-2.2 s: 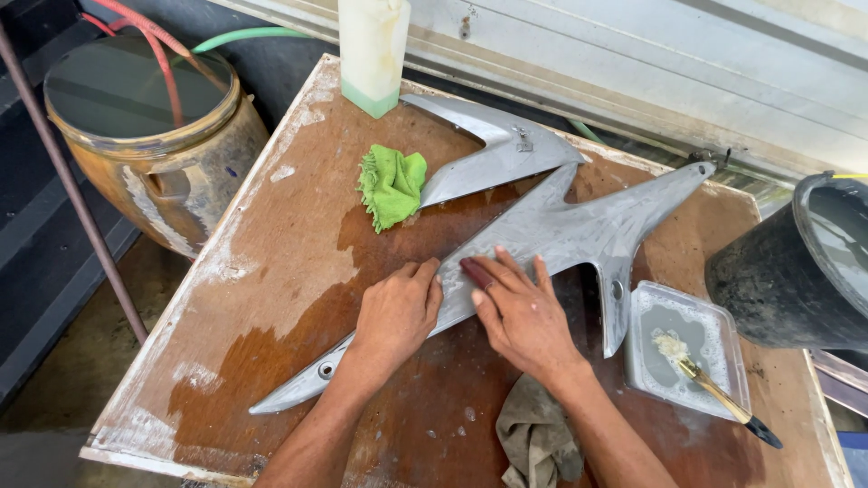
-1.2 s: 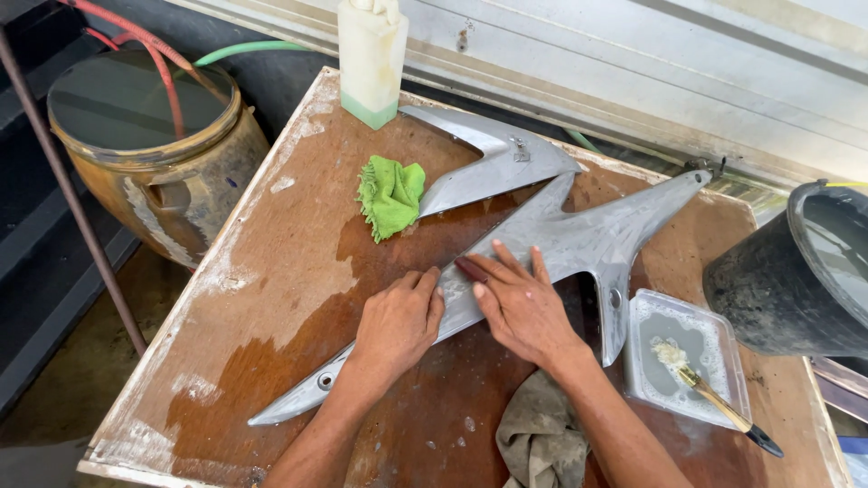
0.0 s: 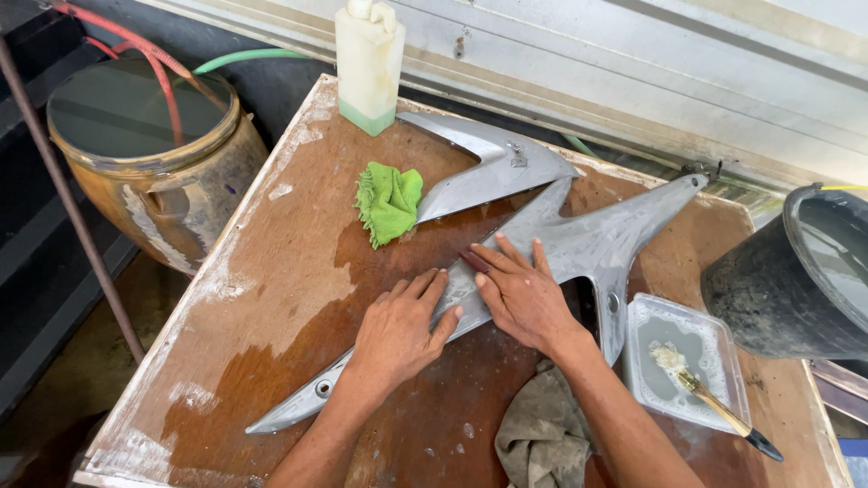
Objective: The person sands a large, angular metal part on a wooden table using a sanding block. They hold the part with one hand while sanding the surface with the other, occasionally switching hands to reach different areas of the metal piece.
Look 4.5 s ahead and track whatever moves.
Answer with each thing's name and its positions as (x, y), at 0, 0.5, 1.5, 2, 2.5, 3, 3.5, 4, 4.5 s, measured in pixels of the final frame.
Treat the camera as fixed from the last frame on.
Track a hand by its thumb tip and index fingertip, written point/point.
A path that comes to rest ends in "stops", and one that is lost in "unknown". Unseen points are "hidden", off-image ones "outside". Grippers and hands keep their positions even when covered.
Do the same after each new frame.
dark red sanding block: (475, 260) (478, 260) (474, 264) (492, 256) (491, 266) (485, 278) (496, 277) (481, 285) (521, 262)
right hand: (484, 277)/(470, 260) (489, 276)/(475, 262) (485, 283)/(469, 265) (502, 270)/(487, 255) (496, 285)/(482, 263) (489, 298)/(478, 278) (493, 299)/(486, 273) (485, 310)/(472, 283) (519, 280)/(513, 262)

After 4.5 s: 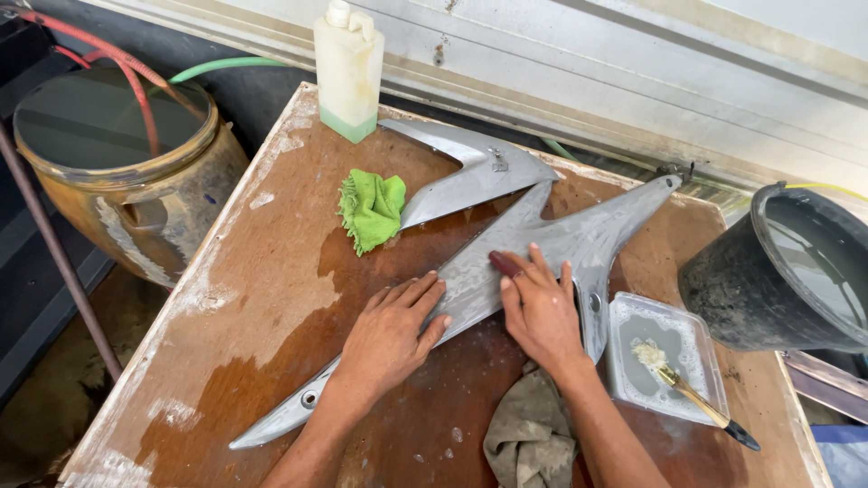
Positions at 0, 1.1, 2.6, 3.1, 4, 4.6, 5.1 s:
dark red sanding block: (505, 264) (487, 264) (477, 263) (455, 289) (454, 288) (433, 304) (446, 284)
left hand: (444, 318)/(442, 286) (443, 317)/(442, 285) (445, 319)/(439, 285) (431, 310)/(433, 281) (408, 308)/(421, 287) (404, 308)/(410, 291) (401, 305)/(414, 298)
right hand: (504, 283)/(498, 265) (486, 281)/(483, 271) (480, 275)/(470, 260) (459, 307)/(447, 286) (455, 307)/(448, 289) (438, 324)/(430, 304) (446, 300)/(447, 295)

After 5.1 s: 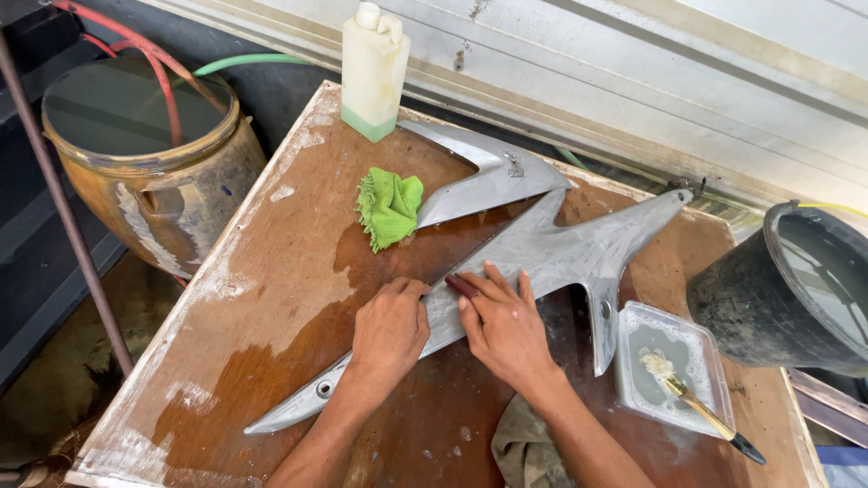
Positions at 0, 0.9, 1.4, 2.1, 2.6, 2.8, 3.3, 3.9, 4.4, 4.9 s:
dark red sanding block: (461, 286) (447, 293) (466, 288) (482, 283) (512, 265) (511, 266) (513, 269) (502, 281) (525, 268) (521, 272)
left hand: (414, 305)/(427, 298) (415, 305)/(424, 297) (428, 306)/(431, 294) (470, 344)/(460, 289) (476, 336)/(457, 286) (482, 329)/(466, 281) (488, 323)/(479, 277) (488, 325)/(477, 283) (490, 327)/(473, 280) (481, 331)/(473, 277)
right hand: (460, 301)/(460, 297) (449, 311)/(442, 301) (466, 302)/(456, 289) (486, 304)/(476, 281) (514, 281)/(505, 262) (514, 287)/(504, 266) (516, 287)/(507, 266) (506, 300)/(497, 290) (527, 285)/(525, 271) (522, 287)/(514, 265)

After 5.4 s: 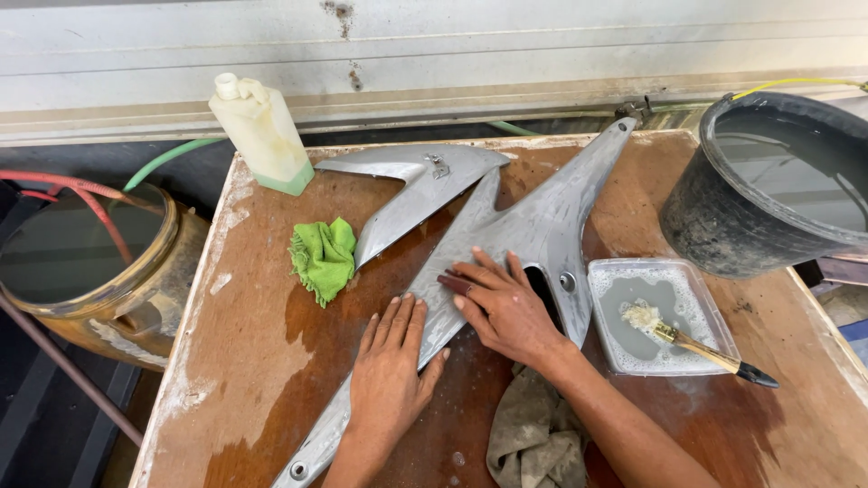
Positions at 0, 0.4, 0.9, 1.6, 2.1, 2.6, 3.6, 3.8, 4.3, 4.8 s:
dark red sanding block: (454, 283) (450, 283) (456, 268) (446, 271) (440, 271) (425, 284) (445, 259) (436, 279) (455, 268) (455, 279)
right hand: (460, 301)/(457, 298) (454, 302)/(459, 302) (461, 285)/(456, 268) (453, 287)/(447, 272) (439, 286)/(433, 270) (430, 298)/(428, 289) (449, 273)/(444, 258) (445, 292)/(437, 277) (464, 281)/(457, 268) (463, 295)/(447, 272)

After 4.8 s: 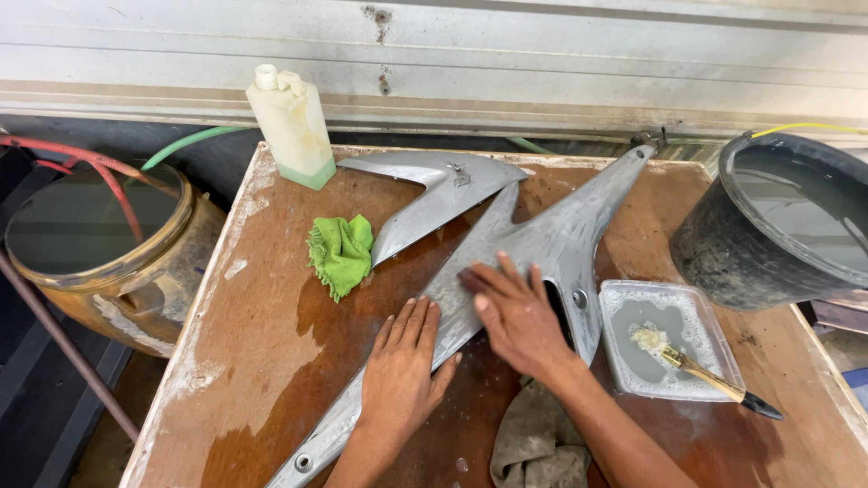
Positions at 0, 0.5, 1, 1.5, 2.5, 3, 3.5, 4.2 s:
dark red sanding block: (473, 283) (471, 285) (490, 271) (475, 289) (454, 315) (466, 295) (455, 305) (464, 290)
left hand: (455, 355)/(429, 306) (454, 354)/(430, 306) (453, 355)/(441, 307) (453, 356)/(427, 307) (448, 361)/(412, 298) stops
right hand: (481, 299)/(464, 277) (479, 301)/(468, 283) (498, 285)/(490, 281) (483, 305)/(477, 302) (461, 336)/(447, 313) (469, 313)/(467, 303) (457, 323)/(448, 301) (468, 309)/(468, 301)

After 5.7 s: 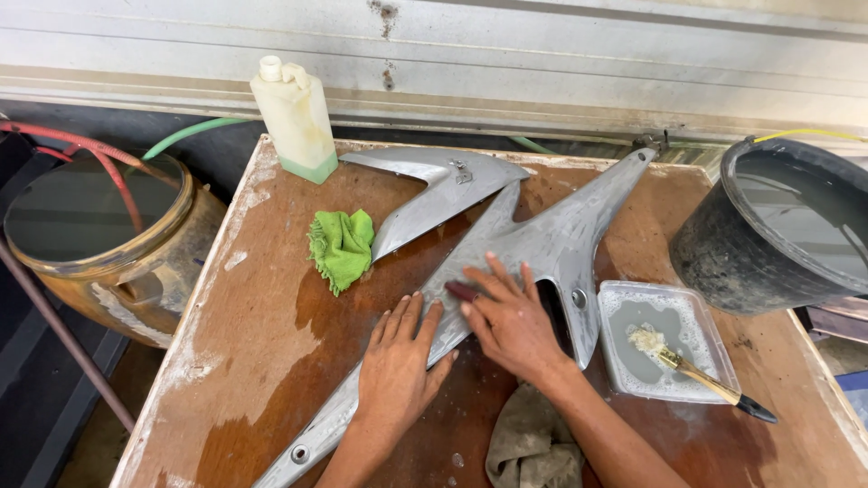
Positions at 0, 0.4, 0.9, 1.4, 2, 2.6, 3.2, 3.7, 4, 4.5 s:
dark red sanding block: (461, 291) (468, 286) (464, 285) (447, 301) (444, 298) (472, 274) (457, 287) (479, 271) (475, 274) (564, 283)
left hand: (451, 353)/(433, 304) (450, 355)/(440, 305) (450, 357)/(417, 297) (448, 358)/(407, 290) (449, 358)/(402, 287) (450, 358)/(412, 289) (456, 357)/(437, 306) (456, 353)/(438, 305) (457, 355)/(446, 304) (477, 341)/(443, 294)
right hand: (467, 308)/(460, 304) (475, 304)/(467, 297) (467, 304)/(471, 303) (450, 319)/(440, 299) (448, 316)/(449, 320) (476, 290)/(475, 283) (464, 308)/(467, 312) (483, 288)/(482, 280) (480, 291)/(475, 275) (566, 308)/(557, 283)

